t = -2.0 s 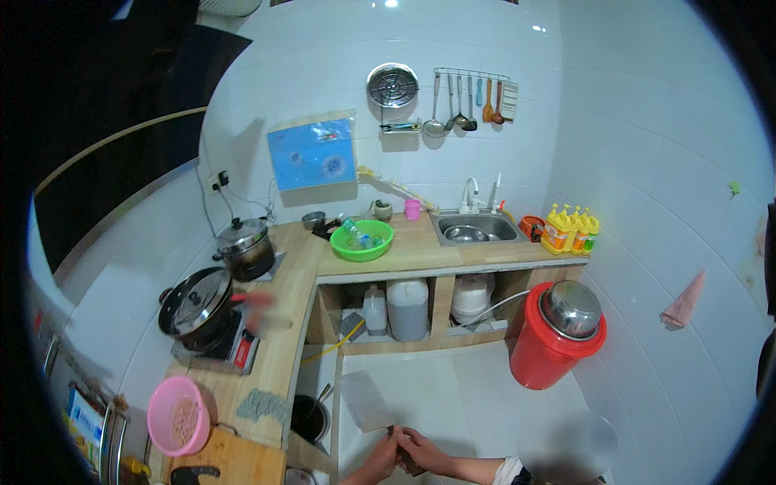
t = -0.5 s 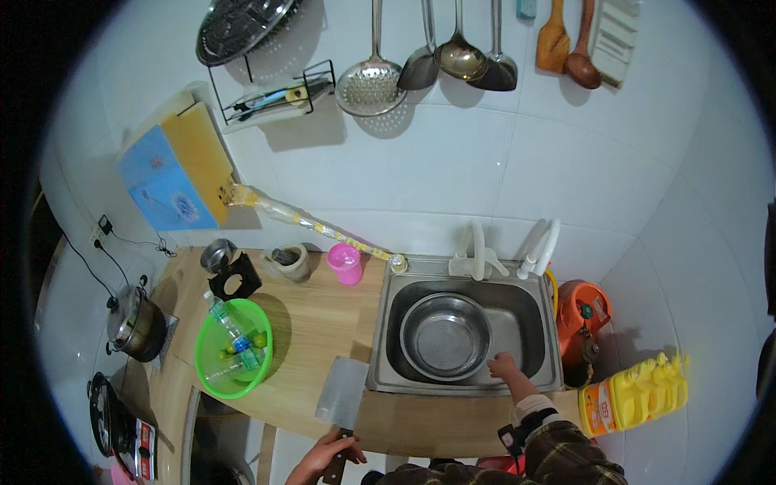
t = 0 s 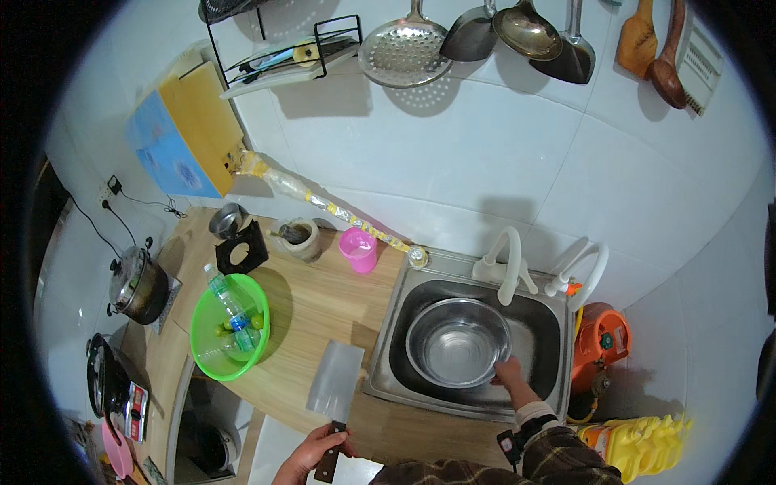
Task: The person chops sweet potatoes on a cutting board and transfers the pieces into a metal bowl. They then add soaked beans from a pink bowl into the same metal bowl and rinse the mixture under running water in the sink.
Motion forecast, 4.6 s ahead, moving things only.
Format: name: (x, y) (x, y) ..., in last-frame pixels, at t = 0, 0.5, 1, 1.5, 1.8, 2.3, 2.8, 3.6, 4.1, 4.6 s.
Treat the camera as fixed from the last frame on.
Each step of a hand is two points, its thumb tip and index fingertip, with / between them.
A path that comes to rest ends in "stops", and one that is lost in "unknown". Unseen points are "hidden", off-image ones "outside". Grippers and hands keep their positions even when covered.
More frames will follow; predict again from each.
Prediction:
steel cleaver with wooden handle: (335, 393) (351, 371) (342, 352) (383, 347) (427, 340) (464, 326) (479, 328) (479, 324) (472, 341) (470, 331)
stainless steel basin: (458, 343) (492, 346) (451, 345) (338, 351) (347, 354) stops
left hand: (344, 434)/(351, 433) (355, 414)/(363, 415) (344, 405)/(358, 403) (383, 397)/(390, 398) (430, 381)/(429, 389) (467, 358)/(459, 369) (480, 357)/(472, 365) (478, 364)/(470, 373) (475, 376)/(465, 384) (473, 366)/(470, 371)
right hand: (497, 363)/(507, 357) (514, 341)/(519, 316) (507, 347)/(514, 327) (397, 376)/(397, 359) (502, 320)/(500, 309) (520, 295)/(518, 275) (522, 286)/(516, 270) (468, 348)/(465, 327) (471, 333)/(478, 320) (461, 353)/(449, 338)

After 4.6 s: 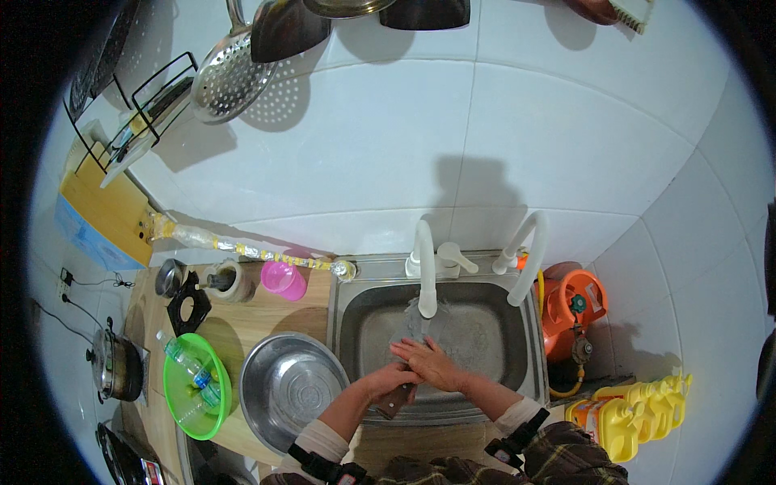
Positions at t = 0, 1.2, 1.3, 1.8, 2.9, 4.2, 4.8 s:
steel cleaver with wooden handle: (412, 339) (404, 328) (404, 328) (400, 336) (419, 333) (367, 391) outside
stainless steel basin: (295, 393) (295, 393) (295, 393) (295, 393) (295, 393) (272, 426) (226, 477)
left hand: (423, 377)/(423, 381) (400, 366)/(395, 369) (399, 369)/(395, 371) (400, 350)/(407, 366) (426, 334)/(427, 344) (347, 407)/(331, 385) outside
right hand: (408, 366)/(394, 350) (399, 347)/(398, 322) (401, 344)/(402, 320) (404, 341)/(403, 320) (467, 299)/(474, 275) (410, 386)/(405, 370) outside/(219, 476)

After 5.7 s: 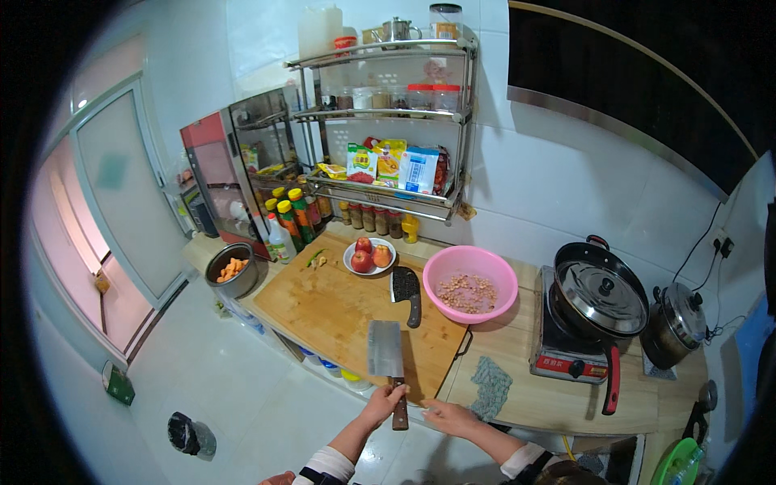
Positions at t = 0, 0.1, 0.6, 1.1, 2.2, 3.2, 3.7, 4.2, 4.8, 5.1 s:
steel cleaver with wooden handle: (387, 359) (381, 347) (381, 327) (378, 321) stops
grey-green dishcloth: (490, 387) (490, 387) (460, 384) (360, 329) (302, 315) (348, 332) (381, 343) (476, 362) (462, 365) (462, 365)
left hand: (405, 386)/(405, 393) (399, 375)/(397, 382) (403, 357)/(398, 366) (331, 361)/(333, 362) (295, 324)/(298, 325) (328, 326)/(334, 329) (383, 338)/(385, 340) (449, 365)/(446, 361) (342, 334)/(342, 338) (293, 322)/(294, 327)
right hand: (428, 415)/(432, 398) (456, 407)/(462, 388) (468, 377)/(470, 374) (358, 349)/(369, 333) (305, 331)/(303, 322) (337, 324)/(337, 329) (387, 362)/(398, 355) (502, 376)/(515, 367) (491, 326)/(491, 327) (495, 323)/(493, 324)

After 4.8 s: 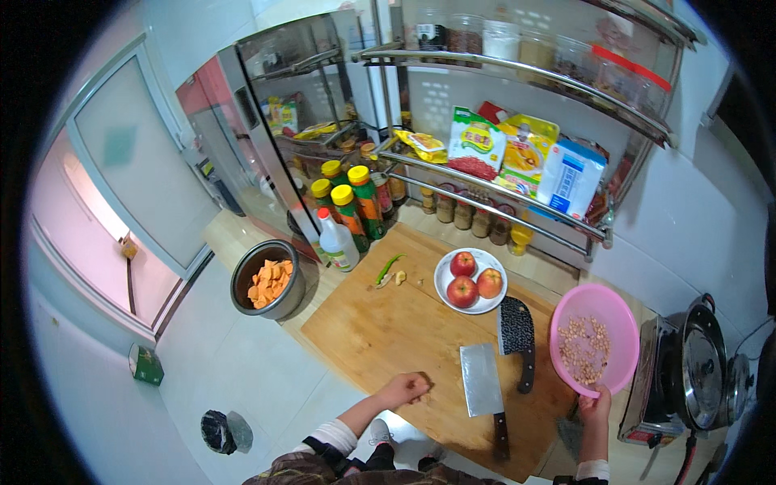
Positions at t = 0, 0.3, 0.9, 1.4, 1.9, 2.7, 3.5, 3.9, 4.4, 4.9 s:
pink plastic bowl: (594, 339) (605, 339) (456, 351) (362, 328) (335, 310) stops
left hand: (428, 388)/(427, 390) (360, 363)/(360, 366) (321, 351)/(323, 355) (301, 335)/(307, 343) (305, 330)/(306, 340) (317, 337)/(318, 344) (315, 337)/(316, 346) (315, 336)/(316, 344) (265, 325)/(276, 331) (276, 415)/(282, 422)
right hand: (597, 384)/(596, 385) (607, 389)/(605, 390) (478, 414)/(478, 407) (397, 371)/(396, 367) (397, 326)/(408, 307) (329, 337)/(339, 340) (342, 333)/(347, 327) (331, 336)/(336, 341) (354, 314)/(356, 323) (360, 319)/(360, 326)

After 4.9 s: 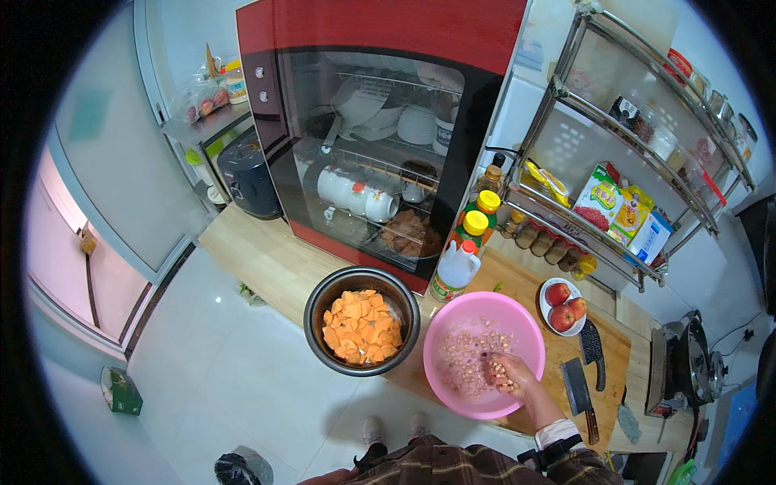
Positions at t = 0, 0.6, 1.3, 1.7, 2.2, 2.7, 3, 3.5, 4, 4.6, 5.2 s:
dark metal pot of sweet potato pieces: (361, 321) (361, 321) (363, 320) (360, 323) (364, 329) (371, 334) (367, 334) (366, 336) (370, 334) (375, 339) (370, 352)
handful of soaked beans: (500, 373) (485, 372) (501, 372) (463, 349) (370, 335) (375, 341) (374, 348) (374, 348) (374, 348) (374, 348) hidden
left hand: (354, 465)/(352, 468) (363, 471)/(360, 470) (345, 352)/(354, 349) (342, 355)/(349, 345) (345, 362)/(351, 349) (344, 370)/(352, 353) (336, 372)/(346, 355) (335, 377)/(343, 362) (340, 375)/(348, 361) (343, 379)/(348, 363) (339, 390)/(346, 373)
right hand: (492, 356)/(492, 363) (480, 355)/(474, 360) (495, 352)/(491, 358) (451, 325)/(449, 333) (361, 327)/(360, 326) (362, 328)/(364, 329) (468, 315)/(467, 315) (454, 361)/(459, 360) (444, 374)/(443, 383) (464, 318)/(463, 334) (378, 335)/(378, 342)

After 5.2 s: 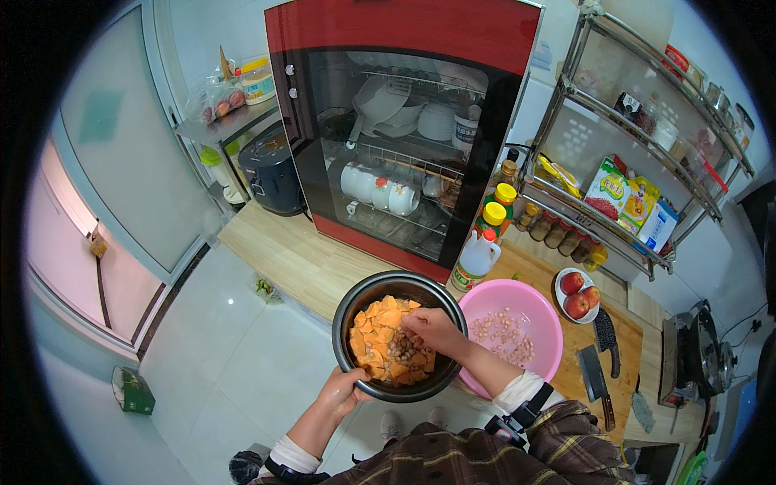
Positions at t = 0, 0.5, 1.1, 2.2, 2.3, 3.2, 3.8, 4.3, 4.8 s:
right hand: (405, 320)/(405, 327) (499, 308)/(498, 315) (455, 351)/(456, 352) (418, 336)/(418, 341) (404, 344)/(404, 344) (497, 332)/(501, 332) (459, 359)/(463, 368) (499, 333)/(503, 343) (430, 326)/(431, 338)

